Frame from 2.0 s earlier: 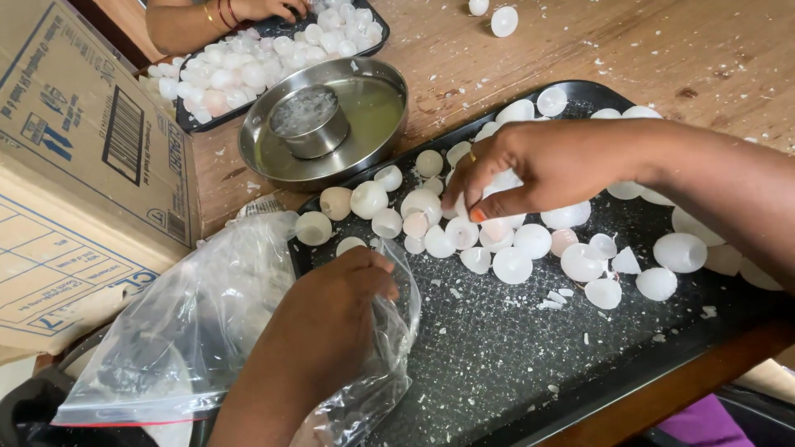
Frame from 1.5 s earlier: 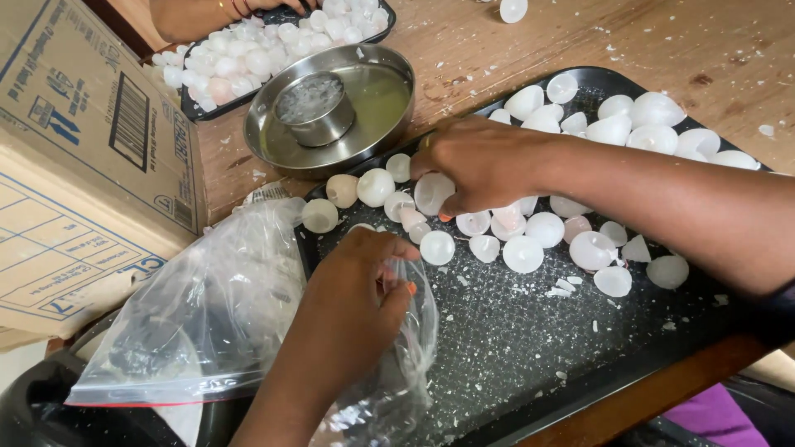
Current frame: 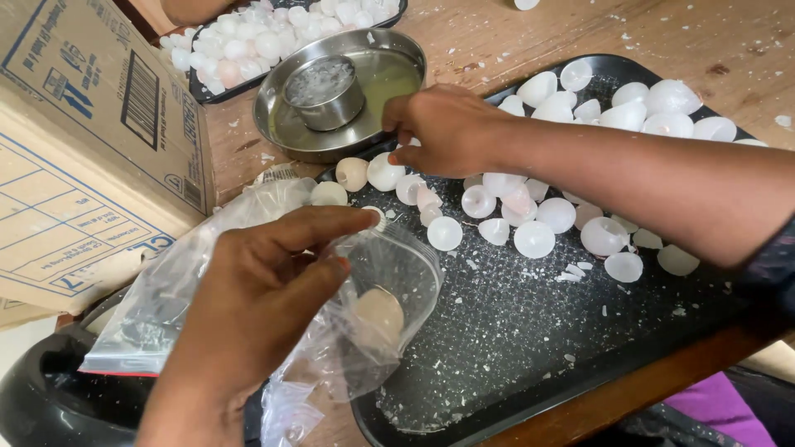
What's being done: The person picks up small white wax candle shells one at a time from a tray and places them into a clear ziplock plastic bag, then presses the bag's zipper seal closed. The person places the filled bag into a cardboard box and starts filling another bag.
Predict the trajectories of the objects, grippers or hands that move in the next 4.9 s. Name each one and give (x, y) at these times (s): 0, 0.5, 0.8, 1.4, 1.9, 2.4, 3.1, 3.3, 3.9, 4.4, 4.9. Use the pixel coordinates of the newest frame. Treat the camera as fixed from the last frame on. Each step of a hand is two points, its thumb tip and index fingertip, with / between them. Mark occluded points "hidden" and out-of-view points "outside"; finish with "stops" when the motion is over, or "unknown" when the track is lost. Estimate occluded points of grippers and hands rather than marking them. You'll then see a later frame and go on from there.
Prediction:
small clear ziplock bag: (383, 298) (394, 307) (395, 311) (370, 316) (359, 320) (430, 285) (387, 224) (406, 228) (404, 231) (385, 241) (377, 293)
cream-white wax candle shell: (378, 315) (390, 320) (392, 318) (375, 314) (359, 325) (430, 303) (405, 282) (431, 284) (416, 305) (355, 304) (372, 341)
white wax candle shell: (386, 171) (414, 157) (418, 247) (382, 259) (356, 274) (384, 275) (367, 267) (388, 277) (377, 261) (343, 245) (340, 313)
left hand: (342, 274)/(369, 220) (380, 270)/(393, 223) (384, 269)/(392, 227) (362, 262)/(381, 219) (336, 242)/(340, 208) (322, 200)/(363, 204) (349, 235)/(329, 166) (386, 249)/(387, 210) (409, 289)/(401, 240) (357, 240)/(368, 235) (354, 285)/(358, 269)
right hand: (395, 157)/(394, 133) (421, 188)/(399, 129) (428, 279)/(409, 225) (407, 278)/(406, 251) (395, 337)/(379, 281) (420, 230)/(403, 242) (422, 176)/(436, 171) (429, 162)/(435, 159) (426, 150)/(427, 141) (428, 160)/(436, 150) (433, 159)/(425, 148)

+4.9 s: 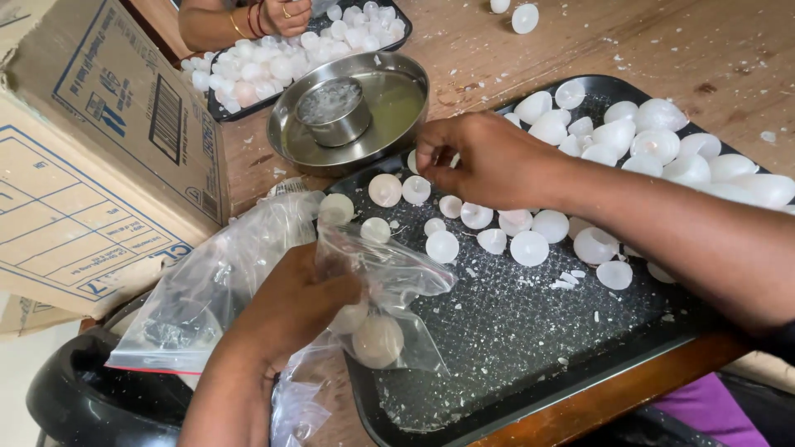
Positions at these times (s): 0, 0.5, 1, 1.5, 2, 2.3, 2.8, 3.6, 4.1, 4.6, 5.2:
small clear ziplock bag: (383, 298) (399, 288) (427, 290) (451, 283) (450, 288) (450, 287) (430, 292) (417, 299) (430, 283) (432, 288) (433, 291)
cream-white wax candle shell: (378, 340) (391, 334) (393, 323) (414, 314) (422, 317) (426, 319) (412, 322) (406, 320) (429, 315) (441, 334) (443, 325)
white wax candle shell: (348, 315) (364, 307) (397, 279) (421, 273) (416, 276) (413, 277) (408, 280) (401, 284) (404, 280) (408, 296) (397, 295)
pale pink wax candle shell: (385, 190) hidden hidden hidden hidden (490, 186) (438, 211) (434, 281) (441, 269) (447, 280) (439, 276)
white wax candle shell: (335, 209) (367, 208) (393, 207) (416, 193) (449, 174) stops
left hand: (361, 290)/(365, 276) (386, 276)/(387, 258) (391, 243)/(376, 203) (420, 257)/(423, 211) (418, 272)/(463, 221) (426, 257)/(447, 239) (398, 248)/(412, 236) (404, 236)/(394, 236) (390, 233)/(374, 202) (382, 237)/(372, 197) (353, 259)/(353, 211)
right hand: (433, 175)/(427, 166) (361, 213)/(315, 203) (401, 209)/(376, 197) (443, 209)/(390, 209) (457, 175)/(448, 169) (458, 173)/(453, 184) (437, 225)/(427, 208) (446, 288)/(434, 275) (479, 235)/(454, 242) (495, 250)/(475, 261) (439, 159)/(440, 159)

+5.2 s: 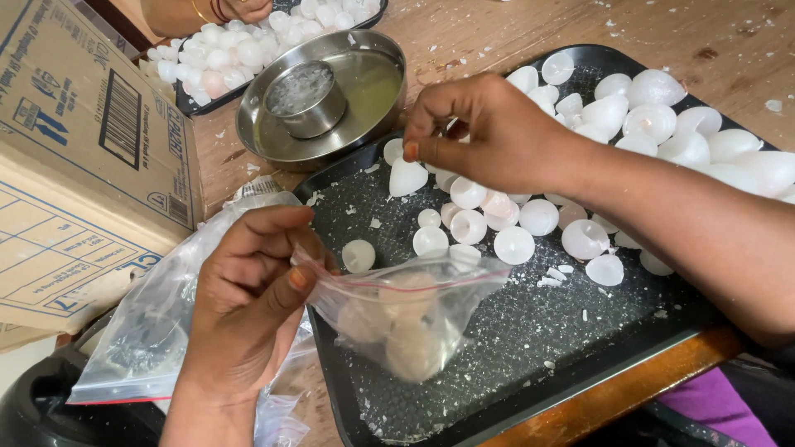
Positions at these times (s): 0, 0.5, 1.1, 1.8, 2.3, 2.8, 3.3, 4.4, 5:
small clear ziplock bag: (404, 310) (428, 312) (435, 313) (424, 324) (420, 328) (402, 330) (385, 328) (394, 332) (403, 339)
cream-white wax candle shell: (416, 350) (402, 372) (411, 362) (403, 369) (403, 366) (405, 363) (402, 376) (418, 379) (444, 368)
white wax candle shell: (363, 318) (370, 329) (392, 316) (376, 320) (375, 317) (363, 325) (351, 351) (360, 383) (386, 393)
pale pink wax candle shell: (409, 296) (422, 321) (429, 308) (421, 315) (421, 312) (410, 309) (401, 319) (411, 329) (419, 325)
white wax candle shell: (407, 176) (398, 183) (413, 204) (433, 199) (405, 241) (382, 263) (345, 307) (348, 343) (350, 354)
left hand: (307, 282)/(309, 223) (377, 282)/(368, 237) (396, 264)/(405, 213) (376, 261)/(388, 233) (386, 268)/(391, 251) (372, 259)/(376, 248) (350, 239)/(350, 217) (382, 322)/(368, 243) (386, 323)/(388, 270)
right hand: (410, 153)/(411, 152) (428, 199)/(401, 169) (437, 206)/(406, 179) (464, 221)/(424, 175) (439, 269)/(419, 223) (407, 276)/(365, 251) (412, 293)/(367, 269) (435, 276)/(442, 256) (429, 244)/(419, 240)

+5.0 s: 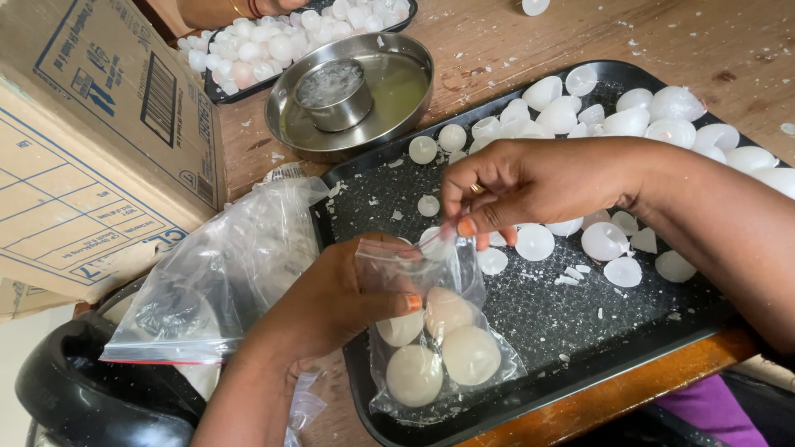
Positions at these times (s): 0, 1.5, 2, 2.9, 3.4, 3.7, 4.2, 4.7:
small clear ziplock bag: (432, 325) (448, 313) stops
white wax candle shell: (414, 375) (429, 363) (428, 362) stops
pale pink wax candle shell: (448, 313) (465, 306) stops
white wax candle shell: (400, 324) (418, 309) stops
left hand: (417, 308)/(416, 261) (397, 255)/(400, 261) (411, 252)/(408, 251) (415, 256)/(410, 253) (415, 253)/(408, 250) stops
right hand: (465, 235)/(453, 231) (476, 228)/(465, 223) (455, 245)/(444, 240) (431, 252)/(425, 244) (437, 245)/(432, 245) (433, 240)/(431, 244) (428, 242)/(426, 244) (435, 248)/(425, 240)

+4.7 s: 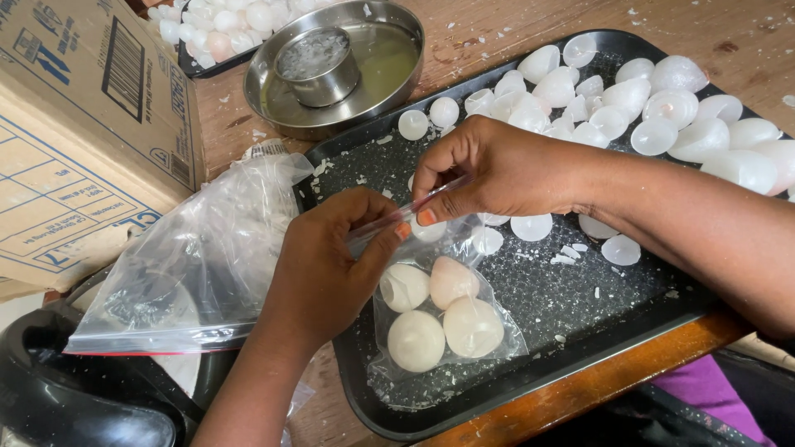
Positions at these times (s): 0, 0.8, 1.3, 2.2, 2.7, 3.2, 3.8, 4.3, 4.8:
left hand: (401, 232)/(393, 225) (401, 230)/(396, 228) (393, 234)/(391, 227) (379, 234)/(373, 230) (401, 237)/(393, 231) (398, 233)/(395, 228) (361, 239)/(368, 230) (381, 238)/(384, 224) (392, 239)/(391, 231)
right hand: (425, 226)/(414, 217) (420, 226)/(412, 220) (416, 222)/(413, 220) (440, 214)/(433, 211) (423, 224)/(419, 221) (418, 224)/(414, 223) (451, 208)/(434, 202) (426, 225)/(413, 217) (421, 224)/(419, 220)

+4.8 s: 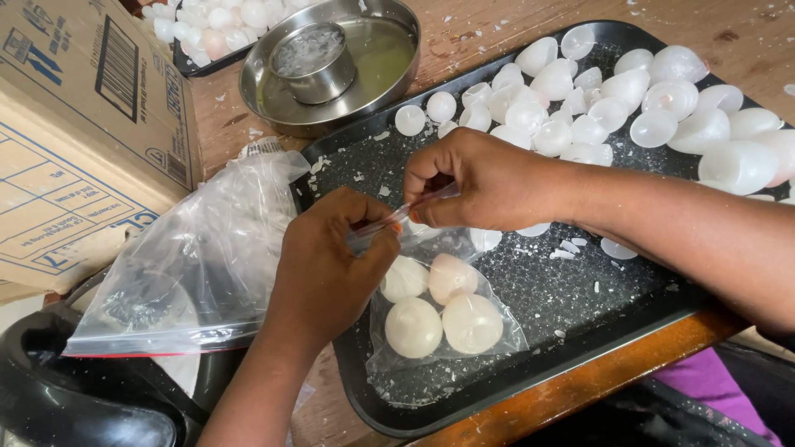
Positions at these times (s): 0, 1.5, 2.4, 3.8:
left hand: (390, 237)/(389, 229) (390, 231)/(386, 223) (357, 232)/(364, 213) (413, 236)/(404, 227)
right hand: (419, 222)/(417, 217) (425, 212)/(423, 208) (456, 195)/(445, 187) (430, 226)/(428, 224)

